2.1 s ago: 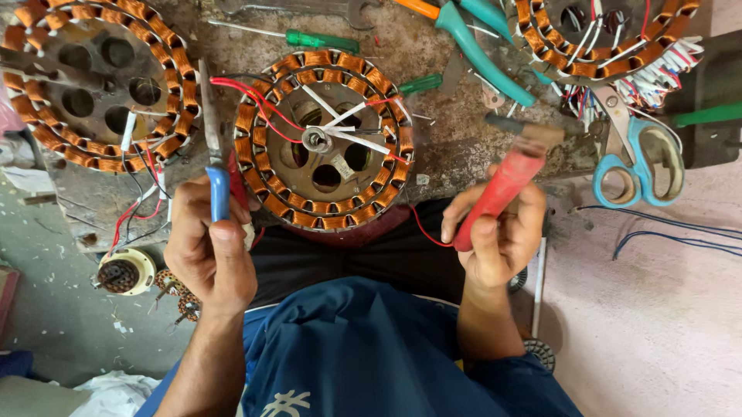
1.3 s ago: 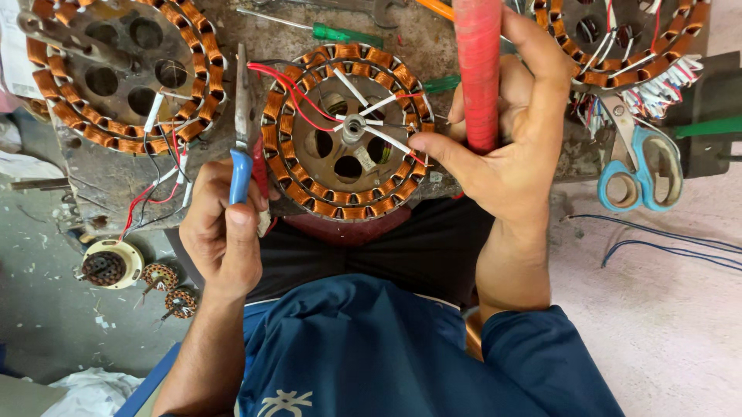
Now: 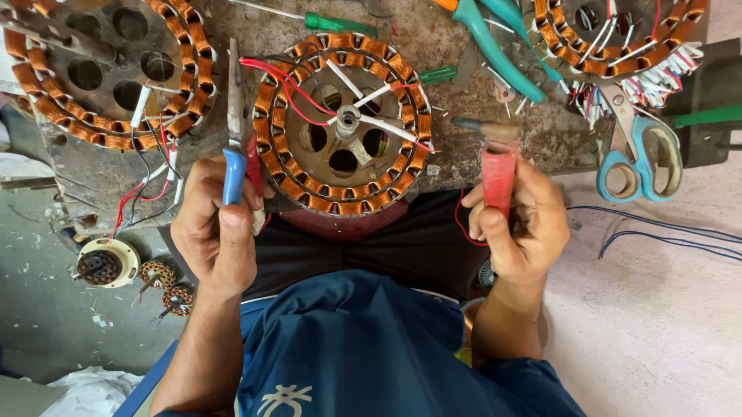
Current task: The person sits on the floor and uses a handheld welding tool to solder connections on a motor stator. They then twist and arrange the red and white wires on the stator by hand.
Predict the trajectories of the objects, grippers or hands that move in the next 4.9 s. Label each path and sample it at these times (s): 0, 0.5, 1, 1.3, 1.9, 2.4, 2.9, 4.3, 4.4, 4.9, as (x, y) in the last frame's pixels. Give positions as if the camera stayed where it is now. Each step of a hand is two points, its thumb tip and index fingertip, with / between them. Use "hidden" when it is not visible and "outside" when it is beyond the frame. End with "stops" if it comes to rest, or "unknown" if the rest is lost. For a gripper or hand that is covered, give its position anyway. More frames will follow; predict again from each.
red-handled welding tool: (499, 176) (493, 201) (500, 205) (524, 211) (502, 203) (509, 205) (496, 203) (550, 104) (519, 92) (493, 70)
left hand: (236, 213)/(246, 217) (241, 216)/(247, 219) (237, 218)/(250, 218) (234, 218)/(247, 214) (235, 214)/(252, 215) (236, 211)/(252, 213) (235, 213)/(251, 216) (216, 208)/(238, 216) (214, 214)/(236, 218) (207, 216)/(231, 219)
right hand: (488, 211)/(522, 162) (484, 240)/(513, 188) (492, 243)/(521, 192) (512, 247)/(546, 194) (493, 244)/(524, 193) (497, 240)/(525, 186) (486, 236)/(515, 186) (470, 139)/(565, 100) (448, 133)/(545, 84) (425, 130)/(524, 55)

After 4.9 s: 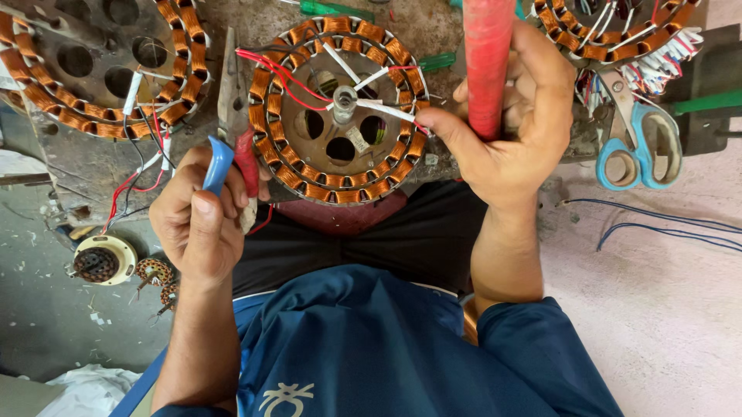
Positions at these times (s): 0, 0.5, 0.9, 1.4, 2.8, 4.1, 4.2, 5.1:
pliers with blue and red handles: (231, 127) (231, 126) (233, 128) (237, 127) (242, 123) (246, 124) stops
red-handled welding tool: (488, 56) (491, 46) (486, 43) (536, 136) (486, 154) (473, 150) (475, 151) (479, 156)
left hand: (201, 207)/(226, 212) (202, 207)/(227, 215) (202, 206)/(225, 211) (207, 204)/(230, 210) (213, 198)/(235, 209) (216, 193)/(241, 207) stops
right hand: (421, 119)/(518, 39) (428, 91)/(525, 19) (423, 78)/(522, 7) (526, 181)/(578, 112) (485, 186)/(507, 137) (474, 179)/(495, 137) (476, 181)/(495, 139) (479, 185)/(500, 142)

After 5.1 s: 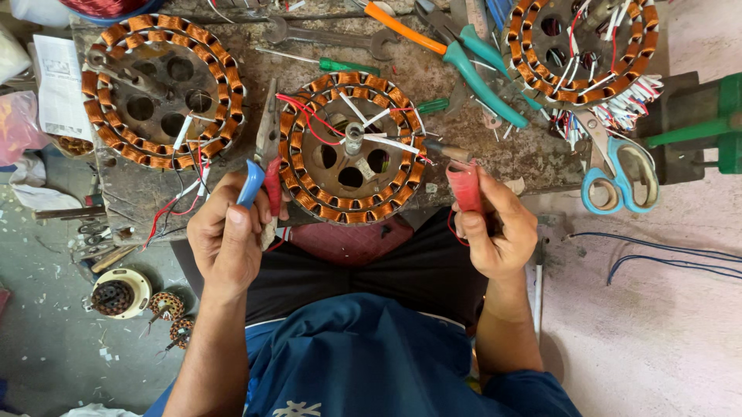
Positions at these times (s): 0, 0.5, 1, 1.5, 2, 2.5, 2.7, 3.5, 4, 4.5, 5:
pliers with blue and red handles: (265, 153) (269, 153) (255, 149) (308, 113) (317, 86) stops
red-handled welding tool: (465, 185) (461, 182) (466, 191) (516, 212) (407, 203) (413, 202) (412, 202) (412, 200) (413, 200) (414, 200) (404, 237)
left hand: (235, 215)/(257, 229) (240, 213)/(258, 226) (223, 219)/(243, 231) (261, 184)/(271, 201) (268, 149)/(284, 184) (265, 162)/(293, 183) (260, 163)/(288, 186) (260, 162)/(289, 181) (263, 161)/(297, 181) (261, 161)/(294, 181) (262, 163)/(286, 189)
right hand: (466, 211)/(482, 173) (463, 208)/(480, 171) (470, 215)/(482, 177) (515, 249)/(538, 202) (410, 228)/(428, 201) (412, 226)/(433, 200) (413, 227)/(432, 198) (412, 228)/(433, 200) (413, 227)/(434, 199) (414, 226)/(437, 198) (406, 255)/(428, 235)

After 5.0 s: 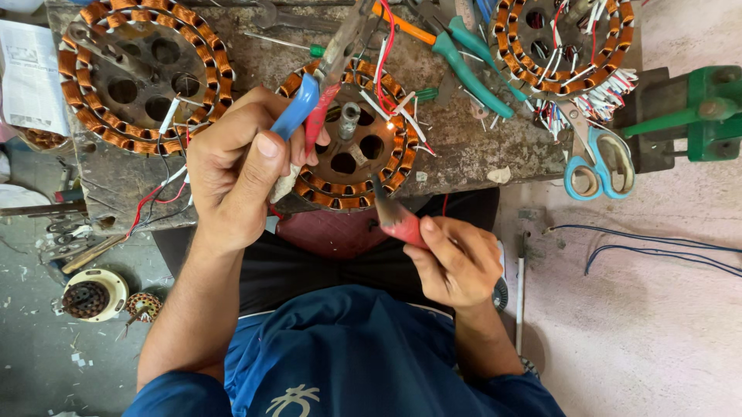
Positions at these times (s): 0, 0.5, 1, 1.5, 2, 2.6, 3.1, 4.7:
pliers with blue and red handles: (326, 73) (327, 71) (327, 75) (325, 81) (200, 164) (407, 272) (481, 260) (470, 224)
red-handled welding tool: (401, 224) (418, 187) (412, 187) (422, 248) (435, 272) (435, 307) (489, 289) (490, 247)
left hand: (273, 142)/(291, 173) (275, 142)/(301, 164) (274, 145)/(291, 172) (265, 147)/(284, 183) (169, 255)/(224, 236) (395, 339)/(389, 308) (418, 284)/(394, 268) unknown
right hand: (403, 242)/(426, 219) (414, 212)/(438, 183) (412, 212)/(435, 182) (417, 254)/(446, 236) (433, 294)/(434, 252) (391, 322)/(393, 294) (458, 309)/(455, 281) (461, 275)/(448, 243)

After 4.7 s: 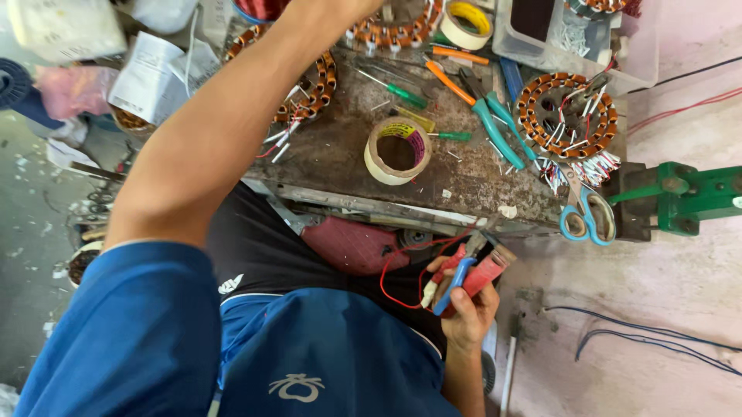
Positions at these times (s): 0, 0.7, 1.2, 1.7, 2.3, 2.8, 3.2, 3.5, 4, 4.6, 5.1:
pliers with blue and red handles: (470, 251) (477, 247) (478, 248) (482, 254) (499, 270) (472, 258) (333, 268) (284, 248) (309, 239) (316, 231) (311, 231)
red-handled welding tool: (483, 275) (489, 270) (490, 268) (493, 276) (509, 293) (486, 281) (362, 289) (333, 271) (347, 233) (353, 235) (354, 237)
copper-wound motor stator: (284, 72) (284, 72) (281, 80) (325, 81) (400, 139) (397, 146) stops
right hand: (456, 294)/(448, 267) (466, 289)/(461, 266) (465, 285)/(459, 264) (472, 291)/(465, 269) (484, 307)/(479, 284) (461, 301)/(448, 274) (349, 303)/(352, 283) (323, 282)/(331, 256) (327, 255)/(336, 224) (330, 257)/(337, 234) (332, 259)/(337, 235)

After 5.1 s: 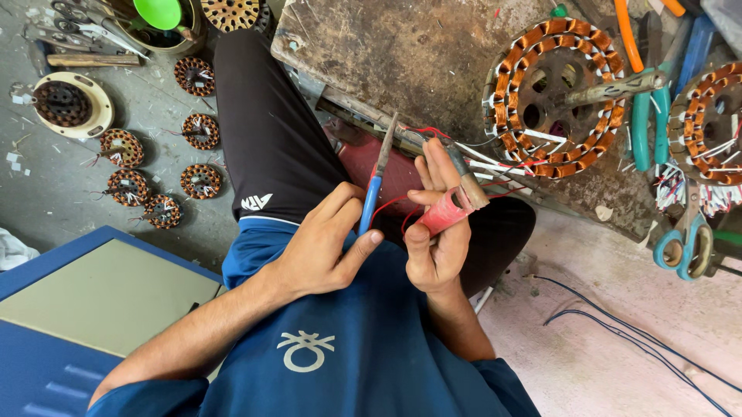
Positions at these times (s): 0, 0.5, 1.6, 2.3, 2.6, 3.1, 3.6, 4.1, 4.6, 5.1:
pliers with blue and red handles: (378, 173) (381, 174) (380, 164) (382, 160) (379, 160) (382, 160) stops
red-handled welding tool: (445, 212) (442, 212) (560, 218) (563, 243) (580, 223) (589, 214) (603, 211) (600, 204) (596, 200) (663, 241)
left hand: (382, 237)/(369, 222) (382, 237)/(369, 226) (385, 226)/(374, 215) (389, 224)/(378, 214) (387, 226)/(377, 214) (387, 225)/(378, 212) (387, 224)/(376, 212) (386, 222)/(375, 213) (385, 221)/(373, 213) (388, 224)/(381, 210)
right hand: (413, 235)/(414, 194) (413, 233)/(414, 192) (536, 237)/(582, 218) (540, 264)/(571, 239) (551, 248)/(579, 217) (560, 241)/(586, 206) (572, 238)/(593, 207) (570, 232)/(590, 204) (568, 230)/(586, 198) (581, 209)/(669, 216)

